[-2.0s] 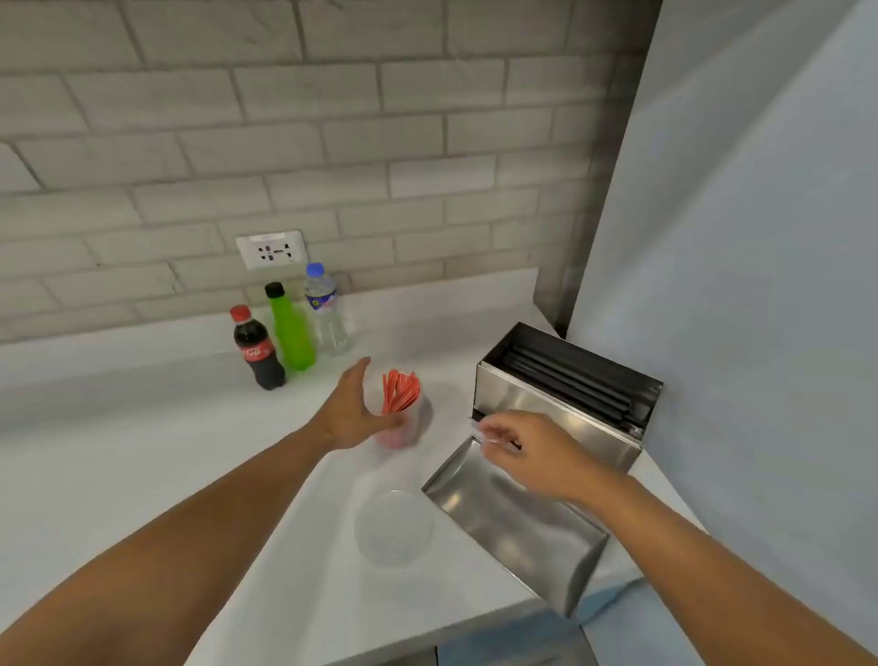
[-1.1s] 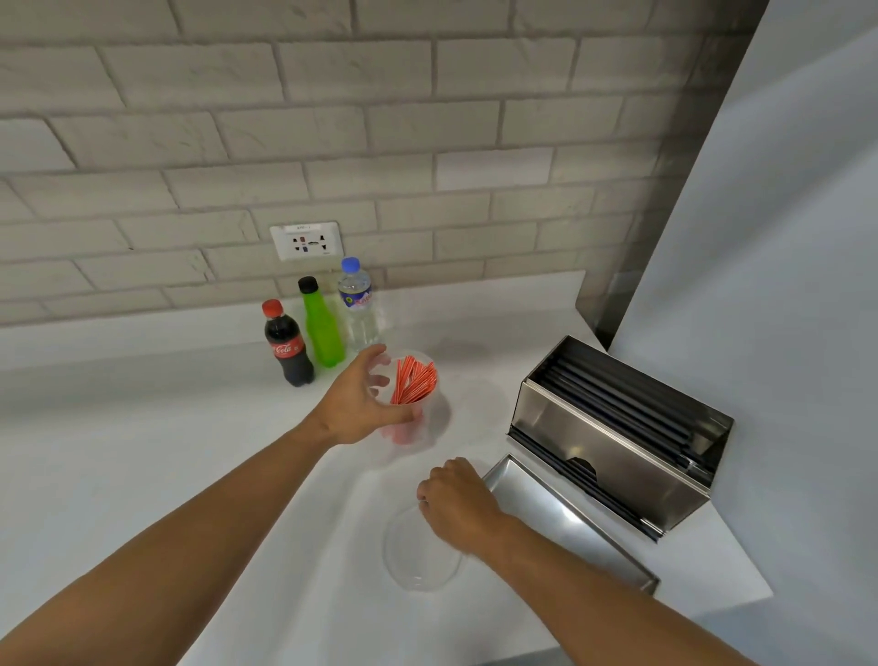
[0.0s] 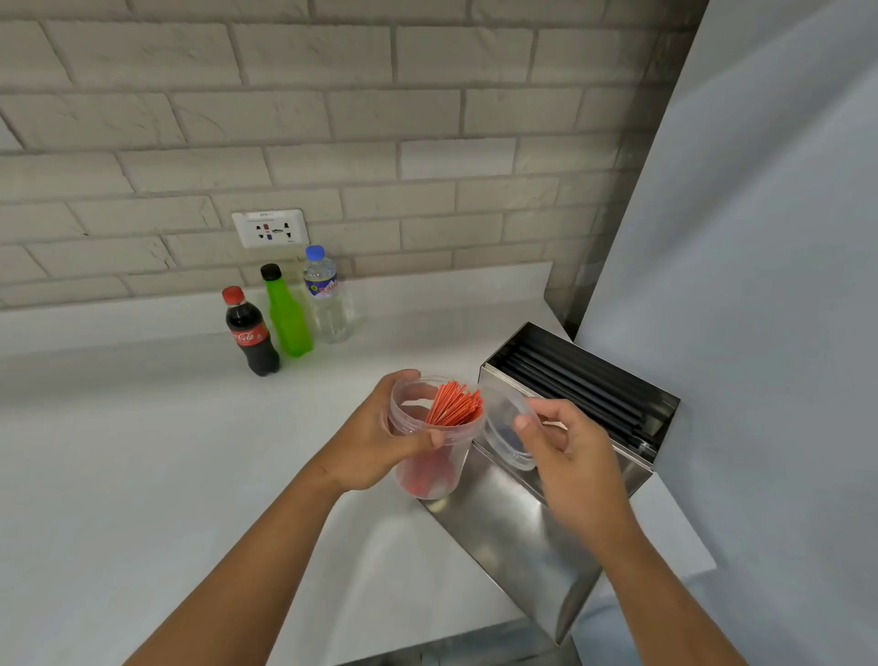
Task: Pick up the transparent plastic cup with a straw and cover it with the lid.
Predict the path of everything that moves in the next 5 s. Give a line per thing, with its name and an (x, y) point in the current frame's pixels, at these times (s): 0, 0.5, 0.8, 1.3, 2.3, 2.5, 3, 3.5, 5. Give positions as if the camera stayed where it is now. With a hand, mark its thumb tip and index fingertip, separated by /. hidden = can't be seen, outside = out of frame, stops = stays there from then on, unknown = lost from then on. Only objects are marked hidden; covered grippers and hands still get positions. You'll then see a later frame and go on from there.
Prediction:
clear plastic cup with red straws: (434, 442) (449, 465) (465, 489) (482, 502) (493, 500) (499, 506) (498, 509) (504, 499) (482, 484)
round clear plastic lid: (508, 424) (514, 426) (511, 426) (527, 425) (523, 442) (523, 447) (519, 442) (532, 436) (530, 466)
left hand: (444, 438)/(422, 377) (457, 428)/(453, 399) (466, 422)/(490, 417) (482, 422)/(508, 418) (459, 419)/(481, 394) (506, 448)/(492, 398) (484, 427)/(489, 401) (483, 425)/(484, 388) (443, 435)/(475, 452)
right hand: (520, 419)/(519, 410) (511, 445)/(507, 421) (514, 454)/(507, 411) (519, 470)/(517, 415) (527, 472)/(526, 423) (521, 474)/(520, 431) (537, 459)/(524, 426) (543, 457)/(536, 421) (500, 491)/(511, 415)

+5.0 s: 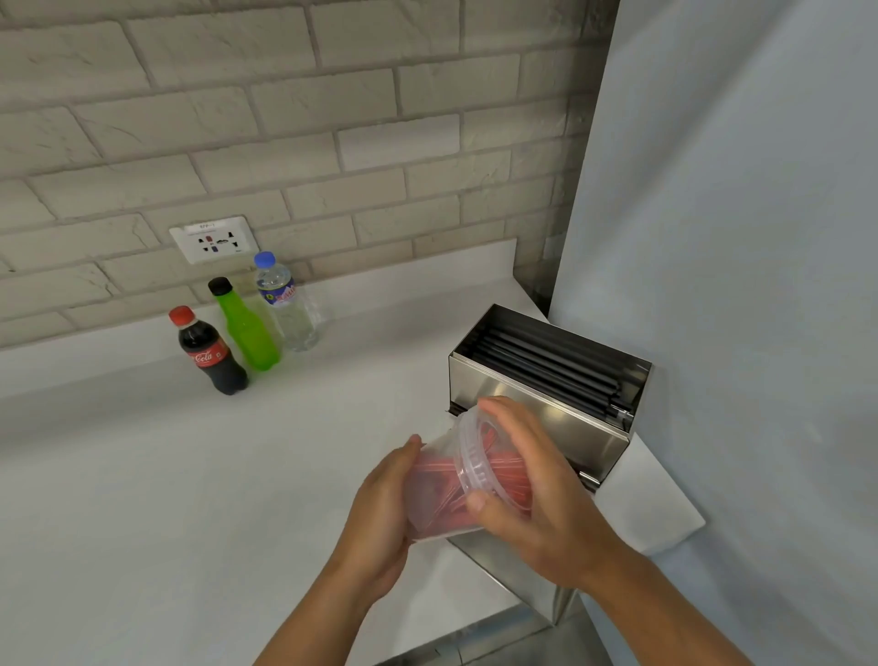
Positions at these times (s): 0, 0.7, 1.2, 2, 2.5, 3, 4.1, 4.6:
clear plastic cup with red straws: (456, 481) (450, 458) (447, 459) (444, 464) (441, 447) (435, 449) (434, 449) (369, 426)
round clear plastic lid: (494, 460) (489, 432) (487, 422) (482, 435) (481, 422) (472, 423) (435, 439) (365, 407)
left hand: (411, 435)/(448, 447) (403, 426)/(434, 439) (403, 431)/(425, 430) (395, 417)/(429, 424) (392, 421)/(409, 417) (383, 428)/(397, 418) (402, 438)/(410, 411) (323, 405)/(345, 404)
right hand: (470, 487)/(476, 405) (466, 452)/(473, 380) (468, 431)/(476, 375) (461, 453)/(462, 381) (466, 425)/(468, 366) (462, 421)/(460, 368) (470, 397)/(453, 409) (403, 403)/(392, 398)

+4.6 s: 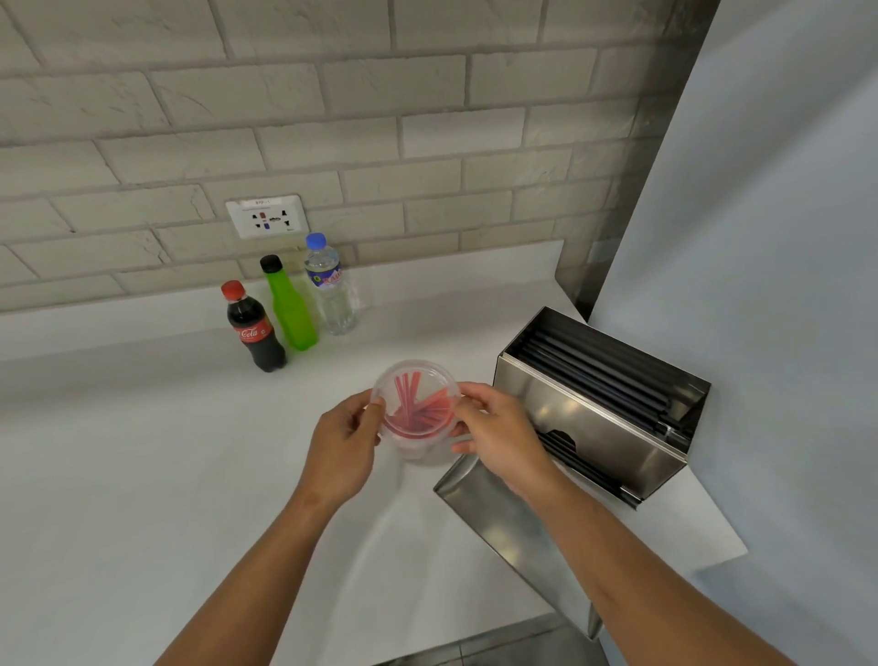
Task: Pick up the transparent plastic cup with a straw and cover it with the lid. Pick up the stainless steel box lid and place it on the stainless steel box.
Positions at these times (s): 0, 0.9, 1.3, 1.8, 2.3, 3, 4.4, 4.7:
round clear plastic lid: (416, 400) (387, 402) stops
stainless steel box lid: (524, 541) (524, 541) (534, 526) (538, 535) (549, 515) (589, 422) (616, 347) (609, 356)
left hand: (375, 394)/(398, 395) (416, 441)/(426, 438) (464, 496)/(450, 466) (455, 501)/(458, 472) (430, 467)/(461, 428) (468, 340)/(472, 343) (562, 321)/(520, 339) (553, 331)/(520, 340)
right hand: (452, 400)/(441, 393) (498, 440)/(496, 425) (579, 506)/(575, 482) (616, 531)/(608, 516) (632, 517)/(624, 497) (664, 496)/(637, 492) (670, 354)/(679, 374) (665, 375)/(686, 402)

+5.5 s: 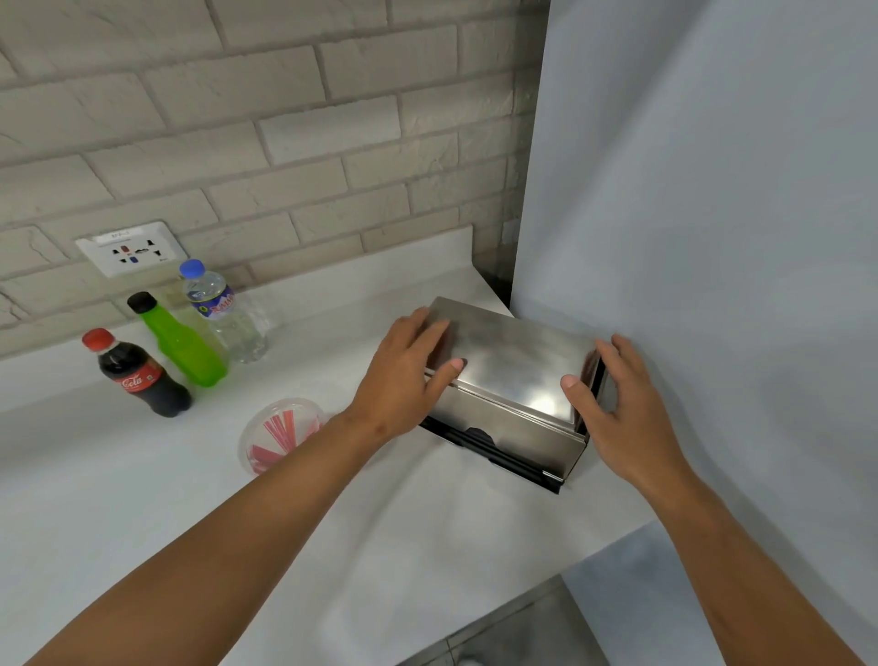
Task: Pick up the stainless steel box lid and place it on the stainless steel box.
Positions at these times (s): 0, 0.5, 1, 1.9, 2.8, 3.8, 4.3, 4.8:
stainless steel box lid: (510, 360) (509, 363) (510, 364) (508, 364) (503, 360) (453, 374) (445, 366) (429, 311)
stainless steel box with black straws: (503, 412) (503, 412) (503, 412) (503, 412) (501, 410) (461, 415) (453, 406) (439, 349)
left hand: (459, 361)/(443, 319) (503, 402)/(499, 348) (512, 413)/(510, 356) (517, 415)/(527, 377) (464, 354)/(466, 325) (415, 406)/(382, 363) (429, 397)/(405, 356) (412, 339)/(386, 306)
right hand: (568, 379)/(591, 342) (567, 446)/(565, 370) (568, 447)/(569, 375) (569, 442)/(568, 398) (525, 393)/(538, 354) (511, 370)/(518, 332) (475, 402)/(490, 346) (459, 342)/(469, 293)

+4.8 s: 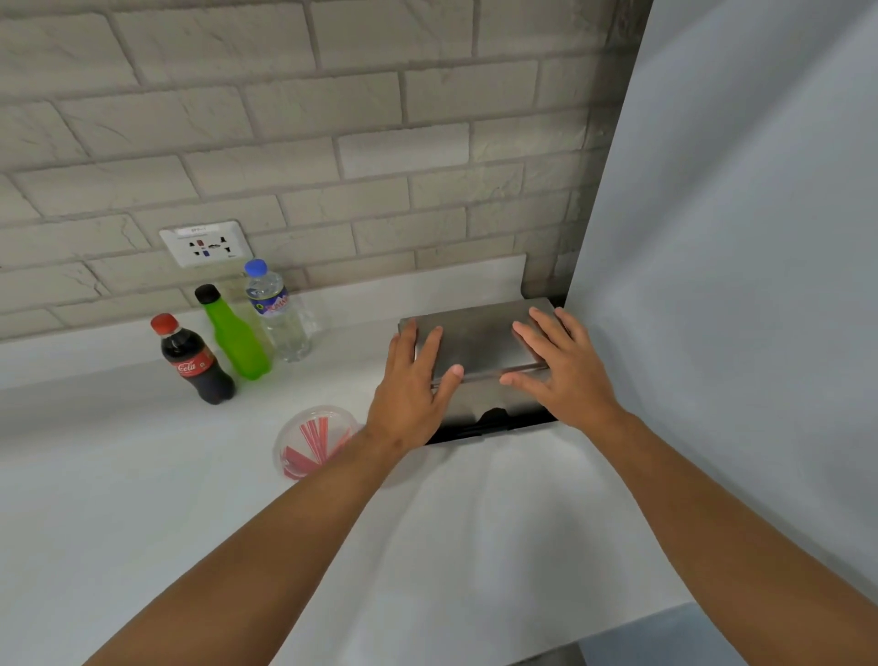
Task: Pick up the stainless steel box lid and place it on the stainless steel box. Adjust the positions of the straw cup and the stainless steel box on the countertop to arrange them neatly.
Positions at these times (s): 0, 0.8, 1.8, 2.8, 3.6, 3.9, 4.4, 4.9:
clear plastic cup with red straws: (320, 452) (320, 452) (320, 452) (320, 452) (316, 451) (328, 423) (343, 366) (353, 341)
round clear plastic lid: (317, 442) (317, 442) (317, 442) (317, 442) (321, 434) (330, 407) (344, 350) (354, 325)
stainless steel box lid: (476, 339) (470, 287) (471, 275) stops
stainless steel box with black straws: (481, 379) (476, 325) (475, 315) stops
left hand: (455, 365)/(433, 328) (451, 306)/(432, 280) (450, 300)/(434, 275) (316, 409)/(329, 383) (306, 472)/(314, 406) (320, 440)/(324, 384) (333, 374)/(321, 330) (345, 345)/(327, 306)
right hand: (503, 374)/(518, 325) (496, 316)/(505, 280) (492, 304)/(502, 270) (367, 465)/(377, 412) (331, 476)/(350, 430) (341, 439)/(357, 397) (345, 375)/(345, 337) (366, 350)/(377, 315)

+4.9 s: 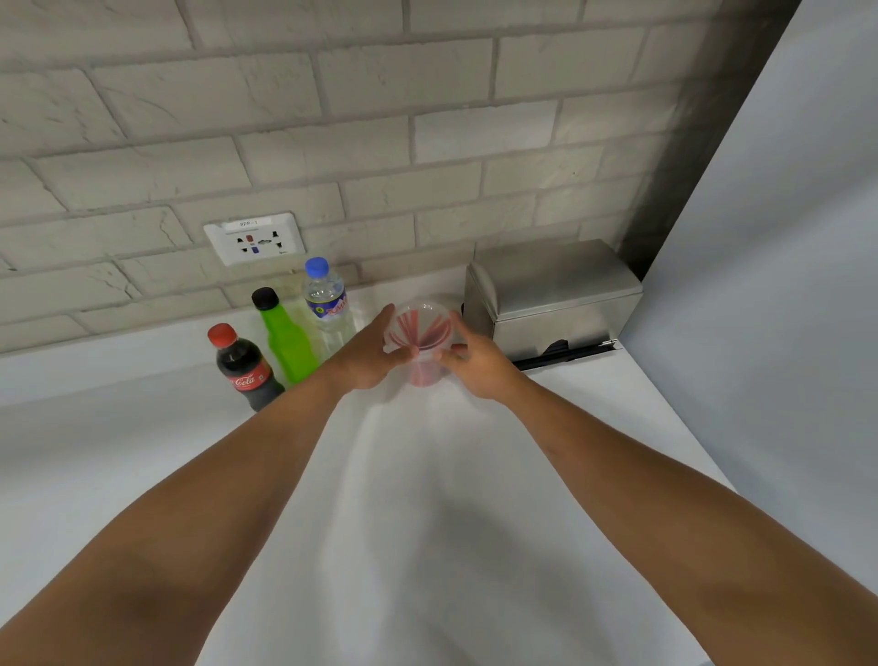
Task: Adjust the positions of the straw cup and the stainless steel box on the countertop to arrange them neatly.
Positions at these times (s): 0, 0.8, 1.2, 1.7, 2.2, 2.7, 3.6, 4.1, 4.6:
stainless steel box with black straws: (549, 312) (549, 312) (549, 312) (554, 312) (555, 312) (564, 312) stops
left hand: (417, 352)/(390, 306) (487, 338)/(464, 289) (525, 332)/(480, 296) (505, 316)/(484, 302) (498, 319)/(478, 309) (500, 320)/(476, 311) (404, 349)/(377, 332) (414, 349)/(388, 331) (415, 346)/(389, 329)
right hand: (440, 356)/(445, 316) (556, 338)/(552, 297) (613, 315)/(621, 274) (616, 293)/(635, 271) (615, 295)/(633, 272) (605, 299)/(636, 272) (441, 375)/(437, 333) (452, 374)/(447, 331) (451, 369)/(444, 327)

